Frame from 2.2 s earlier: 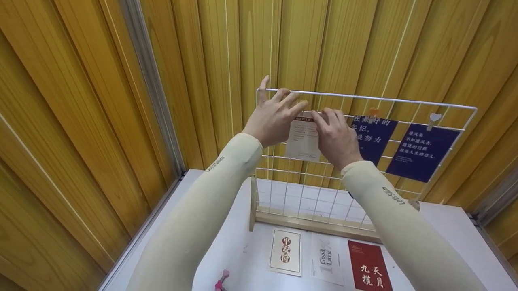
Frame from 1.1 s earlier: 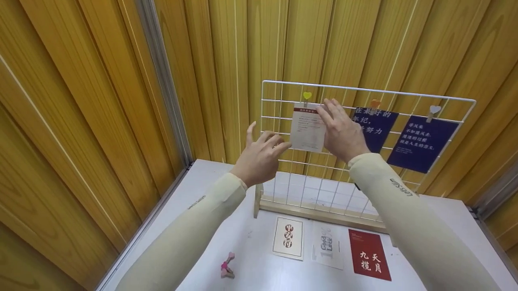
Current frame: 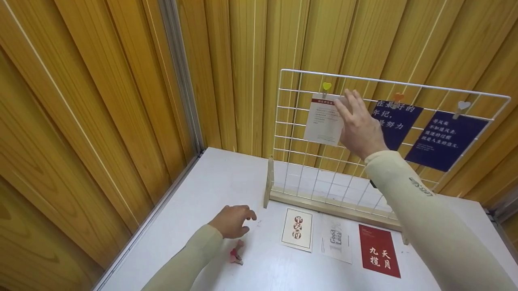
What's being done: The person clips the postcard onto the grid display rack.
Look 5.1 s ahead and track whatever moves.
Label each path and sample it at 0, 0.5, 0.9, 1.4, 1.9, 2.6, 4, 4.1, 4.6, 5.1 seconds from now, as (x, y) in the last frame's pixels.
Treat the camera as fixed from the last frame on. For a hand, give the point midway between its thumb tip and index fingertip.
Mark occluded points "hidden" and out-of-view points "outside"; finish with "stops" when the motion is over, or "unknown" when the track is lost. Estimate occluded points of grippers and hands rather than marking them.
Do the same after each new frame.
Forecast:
left hand: (256, 227) (252, 236) (251, 240) (251, 241) (253, 239) (250, 237) (249, 239) (250, 240) (247, 242) (247, 245)
right hand: (346, 114) (345, 115) (343, 120) (313, 175) (310, 205) (306, 223) (306, 220) stops

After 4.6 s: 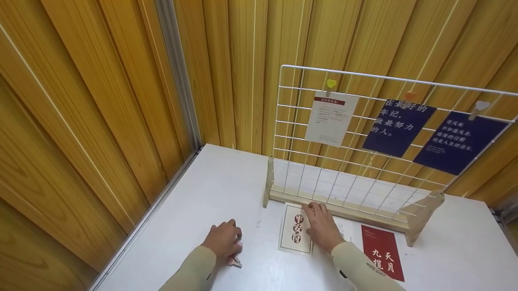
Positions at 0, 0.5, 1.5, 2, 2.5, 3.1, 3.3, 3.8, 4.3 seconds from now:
cream postcard with red round characters: (297, 229) (298, 229) (296, 224) (297, 221) (297, 218) (294, 213) (295, 208) (297, 201) (302, 184)
left hand: (246, 245) (246, 248) (253, 236) (254, 236) (253, 241) stops
right hand: (309, 219) (310, 220) (310, 213) (311, 209) (311, 208) (309, 207) (309, 203) (312, 195) (316, 180)

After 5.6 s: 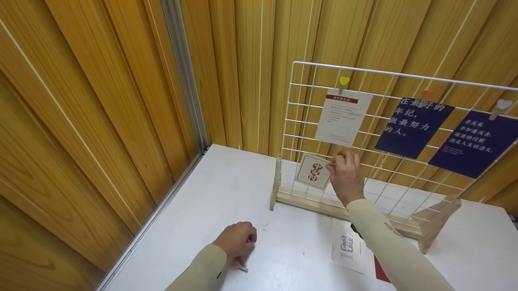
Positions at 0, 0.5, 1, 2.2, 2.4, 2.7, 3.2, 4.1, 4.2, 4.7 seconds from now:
left hand: (259, 248) (266, 229) (287, 195) (311, 157) (312, 156) (314, 154) (320, 153) (321, 148) (319, 151) (316, 158)

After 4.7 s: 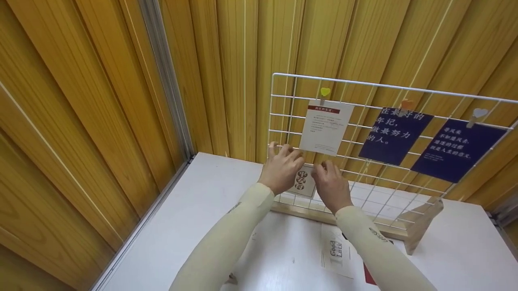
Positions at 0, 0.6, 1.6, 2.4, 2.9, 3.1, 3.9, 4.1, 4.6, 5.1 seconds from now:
left hand: (302, 167) (293, 187) (275, 208) (262, 229) (255, 239) (253, 242) (238, 254) (235, 255) (233, 271) (232, 277)
right hand: (319, 173) (321, 174) (336, 198) (346, 225) (343, 240) (344, 246) (338, 256) stops

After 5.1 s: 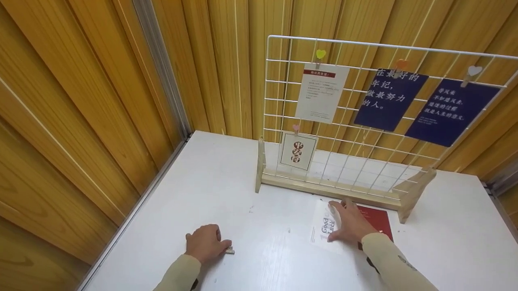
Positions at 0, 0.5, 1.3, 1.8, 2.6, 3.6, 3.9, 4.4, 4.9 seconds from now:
magenta heart clip: hidden hidden hidden (232, 238) (234, 232) (239, 231) (240, 231) (244, 230) (248, 230)
left hand: (230, 244) (228, 247) (234, 237) (240, 233) (240, 236) (246, 235) (248, 234) (250, 232) (255, 229)
right hand: (332, 222) (333, 222) (338, 210) (337, 207) (338, 207) (340, 215) (341, 218) stops

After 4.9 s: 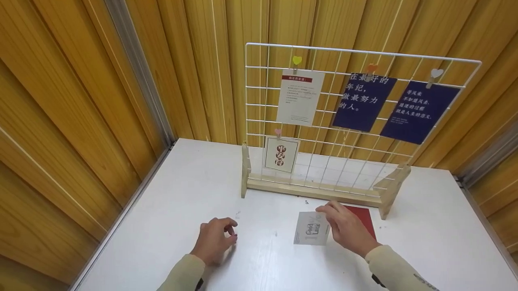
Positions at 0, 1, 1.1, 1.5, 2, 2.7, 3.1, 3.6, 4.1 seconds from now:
white Good Luck postcard: (312, 229) (313, 211) (313, 209) (316, 198) (317, 184) (318, 168) (318, 163) stops
magenta heart clip: (235, 236) (242, 228) (242, 228) (240, 227) (239, 227) (236, 227) (234, 226) (233, 224) (238, 218)
left hand: (241, 235) (249, 225) (249, 225) (247, 224) (247, 223) (244, 222) (239, 222) (239, 220) (245, 214)
right hand: (325, 220) (329, 207) (329, 205) (331, 195) (333, 181) (333, 165) (334, 157) (336, 153) (335, 150)

